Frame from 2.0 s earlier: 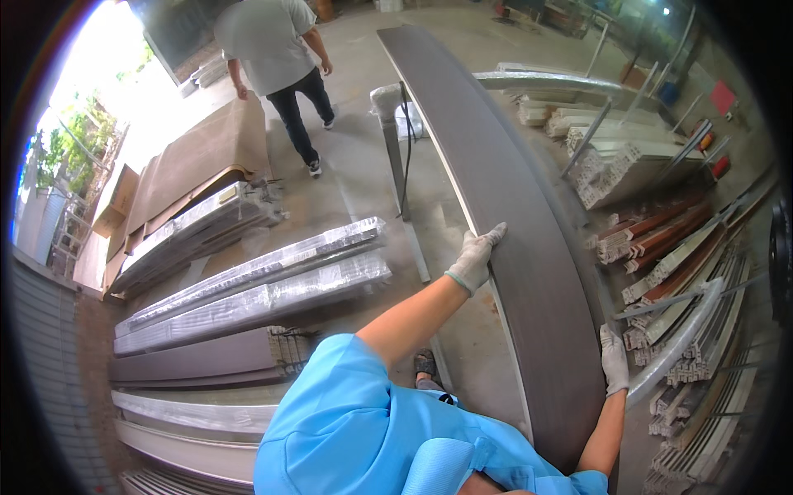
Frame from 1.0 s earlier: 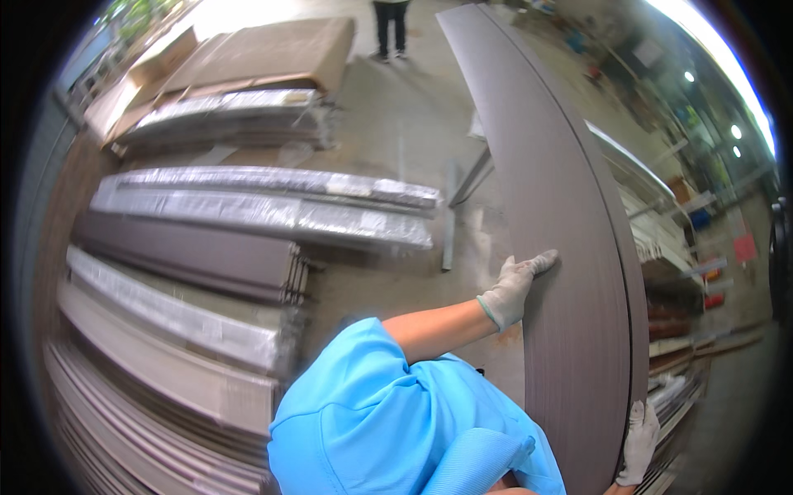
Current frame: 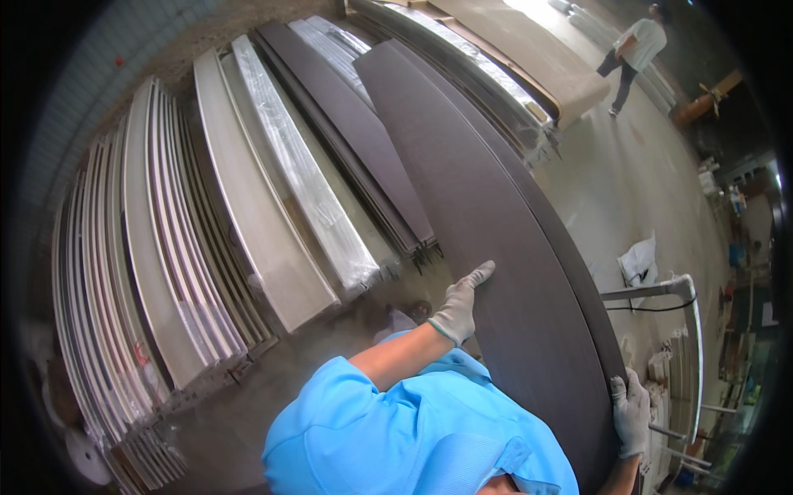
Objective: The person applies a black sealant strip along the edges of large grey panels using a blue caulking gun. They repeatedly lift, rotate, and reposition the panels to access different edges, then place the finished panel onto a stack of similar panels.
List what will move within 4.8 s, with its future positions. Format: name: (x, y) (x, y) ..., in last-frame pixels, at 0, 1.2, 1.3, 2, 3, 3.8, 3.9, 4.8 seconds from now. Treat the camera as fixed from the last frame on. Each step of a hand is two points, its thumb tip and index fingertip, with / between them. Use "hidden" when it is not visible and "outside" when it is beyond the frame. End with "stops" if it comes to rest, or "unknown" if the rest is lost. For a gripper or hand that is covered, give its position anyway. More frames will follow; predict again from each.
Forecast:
long dark grey panel: (518, 254) (420, 203) (417, 202) (392, 199) (392, 185) (387, 207) (392, 234) (415, 186)
left hand: (491, 263)/(496, 270) (388, 179)/(397, 191) (385, 176)/(393, 189) (360, 169)/(355, 183) (382, 214)/(367, 229) (364, 205)/(367, 224) (362, 204)/(359, 216) (440, 218)/(433, 200)
right hand: (616, 377)/(621, 372) (500, 234)/(505, 234) (497, 231)/(502, 231) (448, 208)/(452, 208) (454, 215)/(453, 221) (429, 195)/(433, 203) (435, 201)/(439, 204) (544, 382)/(534, 394)

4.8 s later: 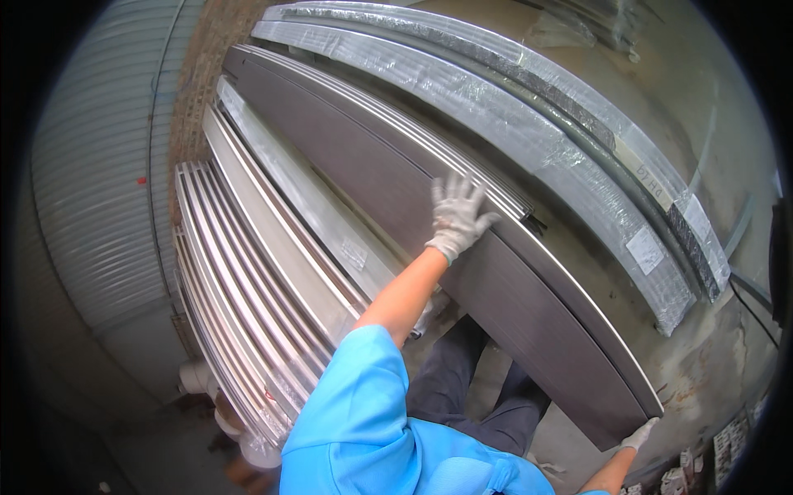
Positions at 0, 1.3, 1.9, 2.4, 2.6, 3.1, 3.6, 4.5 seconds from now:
long dark grey panel: (415, 204) (388, 180) (345, 148) (323, 127) (323, 127) (323, 127) (323, 127) hidden
left hand: (494, 216)/(477, 185) (339, 187)/(352, 194) (401, 223)/(417, 235) (435, 282)/(444, 288) (433, 312)/(441, 315) (440, 409)/(451, 410) (425, 460)/(432, 454) (414, 475)/(424, 467)
right hand: (660, 415)/(651, 417) (492, 269)/(511, 274) (497, 246)/(514, 249) (593, 291)/(603, 295) (607, 286)/(614, 288) (594, 287)/(605, 275) (359, 367)/(367, 362) (322, 454)/(323, 449)

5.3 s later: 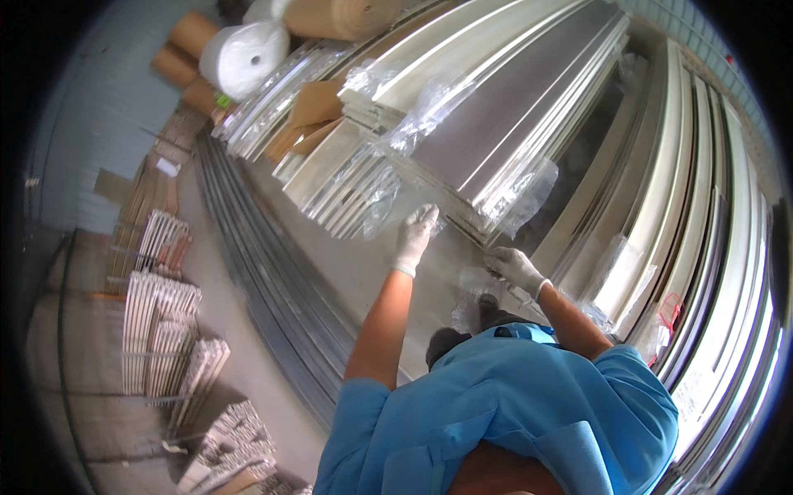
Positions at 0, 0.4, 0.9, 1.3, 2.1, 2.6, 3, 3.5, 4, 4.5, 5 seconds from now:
long dark grey panel: (514, 99) (507, 92) (502, 93) (492, 80) (510, 78) (509, 90) (515, 79) (499, 83) (449, 129) (447, 165) (397, 201)
clear plastic wrap piece: (452, 198) (452, 198) (452, 198) (437, 180) (456, 187) (414, 230) (425, 210) (425, 210) (425, 210) hidden hidden
left hand: (434, 211)/(431, 209) (433, 159)/(422, 155) (433, 150)/(437, 154) (428, 142)/(441, 144) (441, 132)/(439, 130) (389, 214)/(389, 215) (399, 148)/(403, 156) (423, 192)/(426, 203) (385, 229)/(390, 237) (425, 192)/(429, 204) (352, 259)/(362, 268)
right hand: (488, 262)/(486, 262) (483, 210)/(486, 210) (496, 191)/(498, 206) (497, 162)/(495, 174) (526, 155)/(516, 174) (523, 160)/(510, 175) (518, 181)/(508, 187) (479, 228)/(478, 231) (415, 294)/(418, 291) (412, 307)/(410, 318) (335, 389)/(335, 395)

